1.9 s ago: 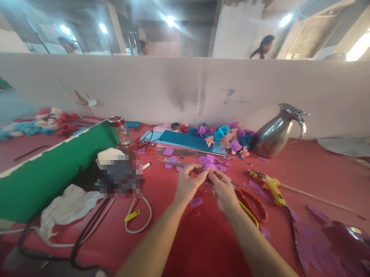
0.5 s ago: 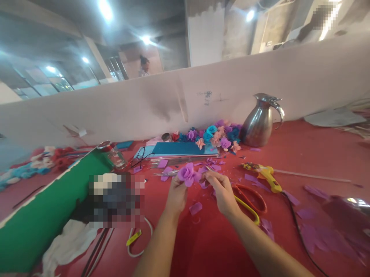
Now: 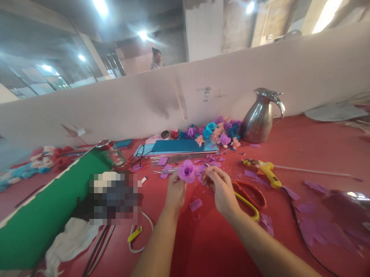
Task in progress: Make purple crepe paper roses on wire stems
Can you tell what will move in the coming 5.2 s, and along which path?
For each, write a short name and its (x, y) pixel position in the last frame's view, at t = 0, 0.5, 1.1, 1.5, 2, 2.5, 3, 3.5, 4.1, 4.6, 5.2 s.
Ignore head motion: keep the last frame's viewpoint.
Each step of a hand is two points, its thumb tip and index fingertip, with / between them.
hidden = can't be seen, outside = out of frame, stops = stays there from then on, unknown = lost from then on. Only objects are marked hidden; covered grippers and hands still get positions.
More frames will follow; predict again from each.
left hand: (192, 175)/(190, 176) (192, 175)/(191, 181) (194, 175)/(191, 180) (194, 175)/(192, 176) (195, 176)/(194, 176) (189, 174)/(185, 174) (190, 174)/(187, 174) (191, 174)/(189, 172) (191, 174)/(189, 174) (193, 175)/(191, 173) (187, 172)/(184, 171)
right hand: (205, 171)/(203, 178) (198, 175)/(197, 185) (200, 175)/(199, 182) (203, 174)/(203, 180) (203, 172)/(202, 180) (210, 178)/(211, 182) (211, 174)/(212, 181) (206, 173)/(208, 182) (201, 171)/(198, 176) (201, 174)/(202, 181) (214, 167)/(213, 178)

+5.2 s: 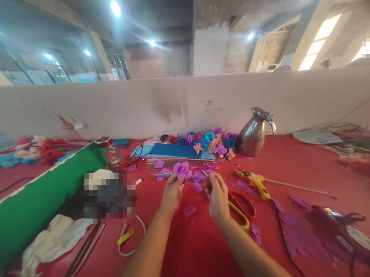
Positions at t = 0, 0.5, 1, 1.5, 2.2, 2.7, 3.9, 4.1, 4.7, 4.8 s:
purple crepe paper rose: (182, 171) (184, 171) (174, 167) (164, 165) (174, 168) (181, 170) (187, 175) stops
left hand: (186, 176)/(183, 175) (188, 177)/(185, 177) (179, 174)/(175, 176) (168, 170)/(167, 174) (177, 173)/(175, 174) (185, 177)/(183, 177) (190, 180)/(190, 177) stops
right hand: (212, 174)/(210, 184) (209, 173)/(209, 178) (198, 169)/(193, 170) (193, 172)/(190, 172) (187, 172)/(186, 173) (196, 178)/(198, 176) (194, 178)/(194, 182) (195, 178)/(194, 182) (200, 175)/(198, 181) (200, 176)/(198, 182)

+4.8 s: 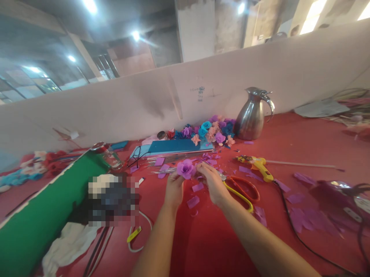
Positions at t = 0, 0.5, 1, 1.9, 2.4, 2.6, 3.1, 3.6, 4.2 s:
right hand: (196, 169)/(196, 175) (203, 165)/(203, 172) (196, 170)/(194, 175) (198, 168)/(197, 173) (194, 171)/(194, 176) (196, 169)/(195, 175) (194, 171)/(192, 175) (195, 170)/(194, 173) (197, 169)/(196, 173)

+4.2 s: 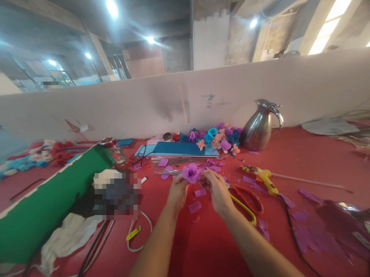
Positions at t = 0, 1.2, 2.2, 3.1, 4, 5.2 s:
right hand: (204, 173)/(202, 177) (203, 173)/(202, 179) (200, 175)/(200, 181) (199, 177)/(200, 182) (191, 185)/(191, 183) (193, 184)/(191, 183)

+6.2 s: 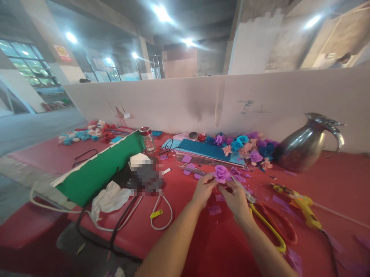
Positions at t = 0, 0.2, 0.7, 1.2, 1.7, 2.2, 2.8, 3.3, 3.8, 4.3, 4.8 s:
right hand: (219, 185)/(216, 184) (219, 185)/(217, 186) (218, 183)/(215, 181) (226, 178)/(222, 183) (225, 182)/(224, 187) (224, 182)/(226, 188) (226, 181)/(225, 186) (225, 181)/(225, 187) (223, 181)/(224, 186) (232, 178)/(230, 185) (224, 179)/(224, 184)

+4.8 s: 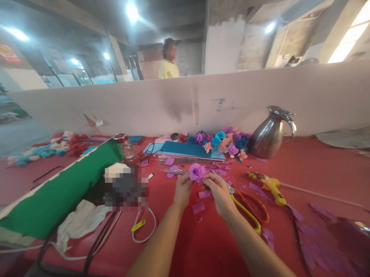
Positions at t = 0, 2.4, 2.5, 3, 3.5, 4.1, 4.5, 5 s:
left hand: (199, 177)/(199, 181) (198, 177)/(198, 179) (197, 176)/(197, 178) (199, 177)/(200, 176) (197, 178)/(198, 175) (195, 178)/(197, 174) (192, 175)/(193, 173) (200, 180)/(201, 180)
right hand: (203, 178)/(203, 182) (235, 176)/(231, 192) (222, 171)/(219, 176) (204, 178)/(204, 181) (205, 179)/(206, 186) (205, 180)/(206, 185) (209, 184)/(208, 187) (205, 181)/(205, 185)

